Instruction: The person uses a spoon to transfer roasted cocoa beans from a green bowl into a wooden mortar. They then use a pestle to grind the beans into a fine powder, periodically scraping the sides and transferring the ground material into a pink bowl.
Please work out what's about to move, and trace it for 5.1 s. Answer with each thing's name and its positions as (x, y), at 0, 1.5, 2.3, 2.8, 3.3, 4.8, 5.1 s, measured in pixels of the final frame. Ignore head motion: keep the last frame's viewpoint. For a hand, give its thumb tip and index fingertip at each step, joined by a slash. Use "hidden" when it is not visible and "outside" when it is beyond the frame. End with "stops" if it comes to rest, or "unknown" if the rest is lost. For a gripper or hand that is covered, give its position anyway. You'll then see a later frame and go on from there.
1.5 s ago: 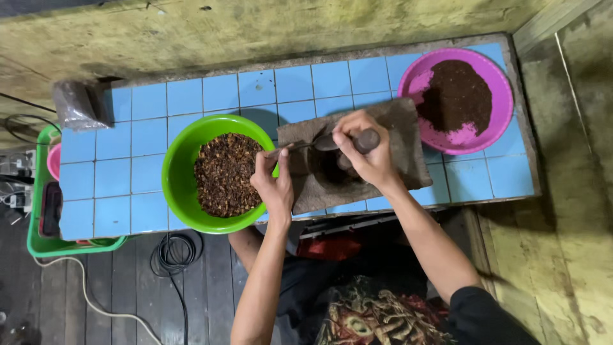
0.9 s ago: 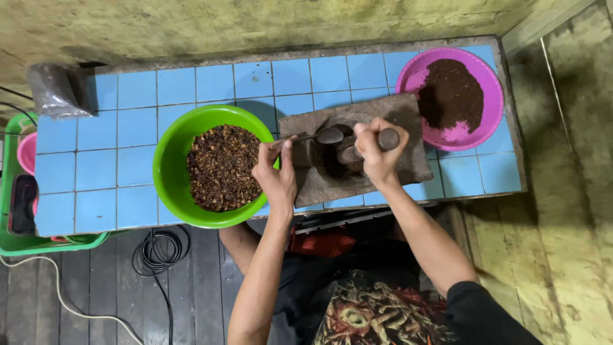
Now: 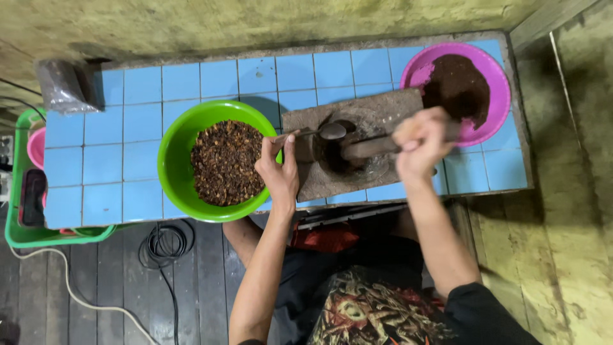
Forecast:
metal spoon: (310, 134) (346, 156) (335, 156) (334, 160) (353, 155) (335, 155) (339, 143)
wooden pestle: (395, 143) (433, 151) stops
left hand: (290, 137)/(290, 142) (323, 166)/(323, 172) (312, 156)/(333, 157) (330, 161)/(328, 163) (346, 161)/(344, 164) (335, 156)/(331, 162) (340, 140)/(337, 141)
right hand: (423, 120)/(423, 137) (504, 134)/(501, 150) (512, 131)/(507, 148) (513, 129)/(508, 144) stops

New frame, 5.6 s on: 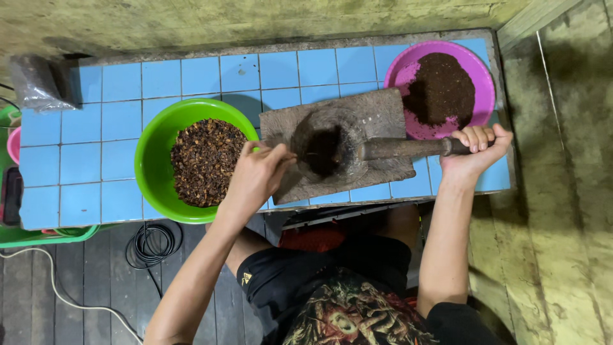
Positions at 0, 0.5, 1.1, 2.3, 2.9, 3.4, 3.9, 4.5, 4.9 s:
metal spoon: (298, 155) (304, 152) (245, 143) (182, 165) (187, 169) (200, 180) (197, 176) (187, 171) (188, 172)
wooden pestle: (420, 148) (421, 148) (423, 150) (400, 142) stops
left hand: (295, 160)/(287, 162) (300, 154)/(293, 155) (216, 151)/(213, 171) (156, 178)/(158, 191) (170, 174)/(170, 186) (184, 178)/(181, 188) (179, 175)/(174, 184) (168, 169)/(166, 179) (170, 170)/(167, 179)
right hand: (495, 127)/(490, 143) (497, 125)/(492, 140) (504, 123)/(497, 138) (472, 112)/(466, 127) stops

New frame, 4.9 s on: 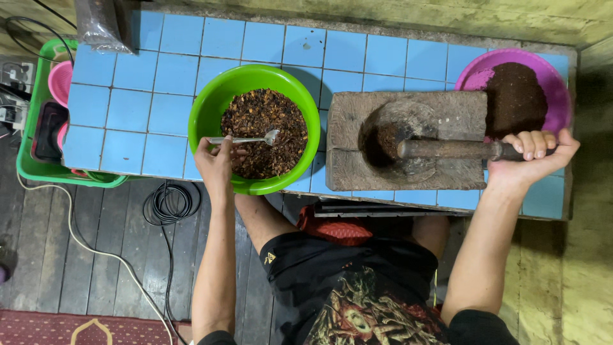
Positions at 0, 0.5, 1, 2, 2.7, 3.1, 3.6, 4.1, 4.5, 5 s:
metal spoon: (246, 140) (251, 132) (243, 126) (228, 165) (239, 145) (242, 146) (243, 140) (252, 138) (273, 133) (350, 123)
left hand: (229, 135)/(224, 143) (244, 136)/(238, 146) (236, 133)/(232, 140) (222, 159)/(215, 168) (233, 140)/(232, 142) (229, 139)/(238, 147) (224, 135)/(232, 146) (229, 133)/(236, 141) (245, 123)/(254, 128) (331, 112)/(334, 116)
right hand: (562, 133)/(550, 148) (563, 133)/(549, 148) (563, 132)/(549, 148) (564, 133)/(550, 148) (563, 133)/(548, 148) (563, 132)/(548, 148) (564, 133)/(548, 148) (556, 133)/(543, 149) (551, 132)/(540, 149) (549, 133)/(538, 150)

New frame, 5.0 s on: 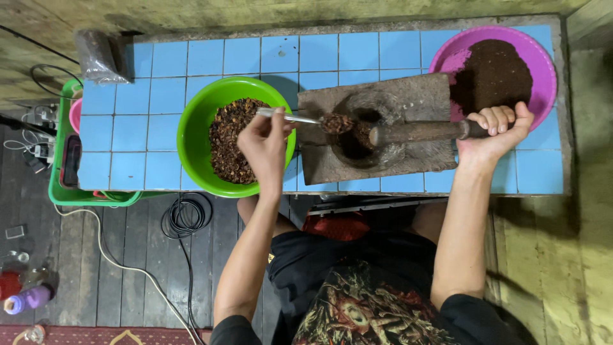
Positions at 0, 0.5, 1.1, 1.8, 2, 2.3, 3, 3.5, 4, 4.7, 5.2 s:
metal spoon: (304, 119) (335, 122) (275, 118) (231, 146) (229, 152) (221, 150) (209, 155) (213, 157) (211, 152) (302, 121) (330, 127)
left hand: (283, 110)/(288, 114) (331, 122)/(332, 119) (245, 123)/(251, 118) (218, 147)/(221, 147) (214, 150)/(221, 151) (201, 150)/(207, 150) (193, 153)/(198, 155) (194, 155)/(199, 155) (188, 150)/(192, 151) (278, 116)/(281, 113) (318, 128)/(320, 121)

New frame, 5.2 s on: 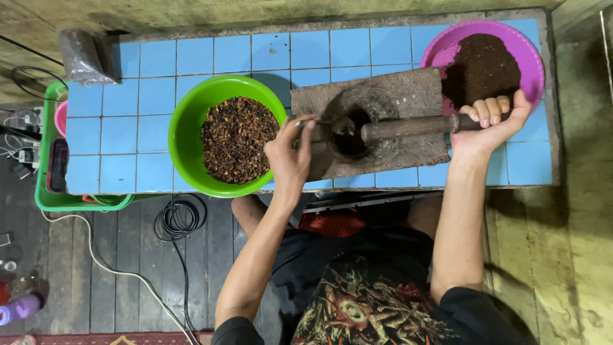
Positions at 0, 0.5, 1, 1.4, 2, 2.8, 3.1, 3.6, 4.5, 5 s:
metal spoon: (324, 123) (319, 114) (316, 111) stops
wooden pestle: (428, 126) (434, 126) (424, 107) (397, 117) (395, 119) (394, 118) (425, 108) (398, 120) (426, 109) (398, 119)
left hand: (312, 124)/(314, 117) (300, 121)/(306, 113) (293, 121)/(300, 112) stops
right hand: (518, 93)/(503, 112) (522, 89)/(504, 113) (486, 70)/(475, 94) (417, 84)/(423, 104) (420, 86)/(423, 106) (412, 89)/(417, 108) (472, 74)/(475, 97) (419, 92)/(424, 112) (476, 76)/(476, 99) (423, 90)/(425, 109)

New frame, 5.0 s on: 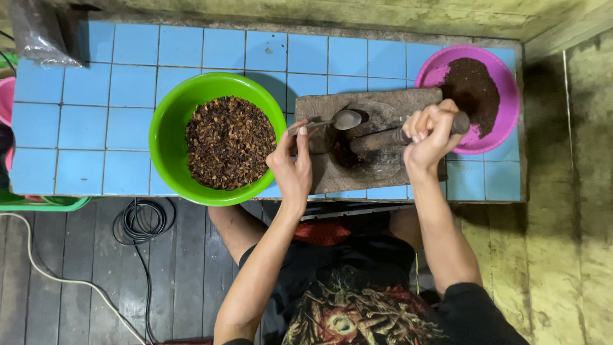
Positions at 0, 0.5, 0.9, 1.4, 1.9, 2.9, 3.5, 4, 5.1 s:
wooden pestle: (405, 134) (399, 141) (418, 137) (398, 138) (400, 136) (392, 131) (390, 144) (413, 137) (395, 135)
right hand: (433, 108)/(432, 126) (427, 122)/(427, 138) (457, 111)/(454, 137) (412, 110)/(417, 130) (416, 112)/(415, 131) (391, 108)/(402, 128) (390, 127)/(402, 149) (414, 125)/(426, 147) (404, 111)/(405, 134)

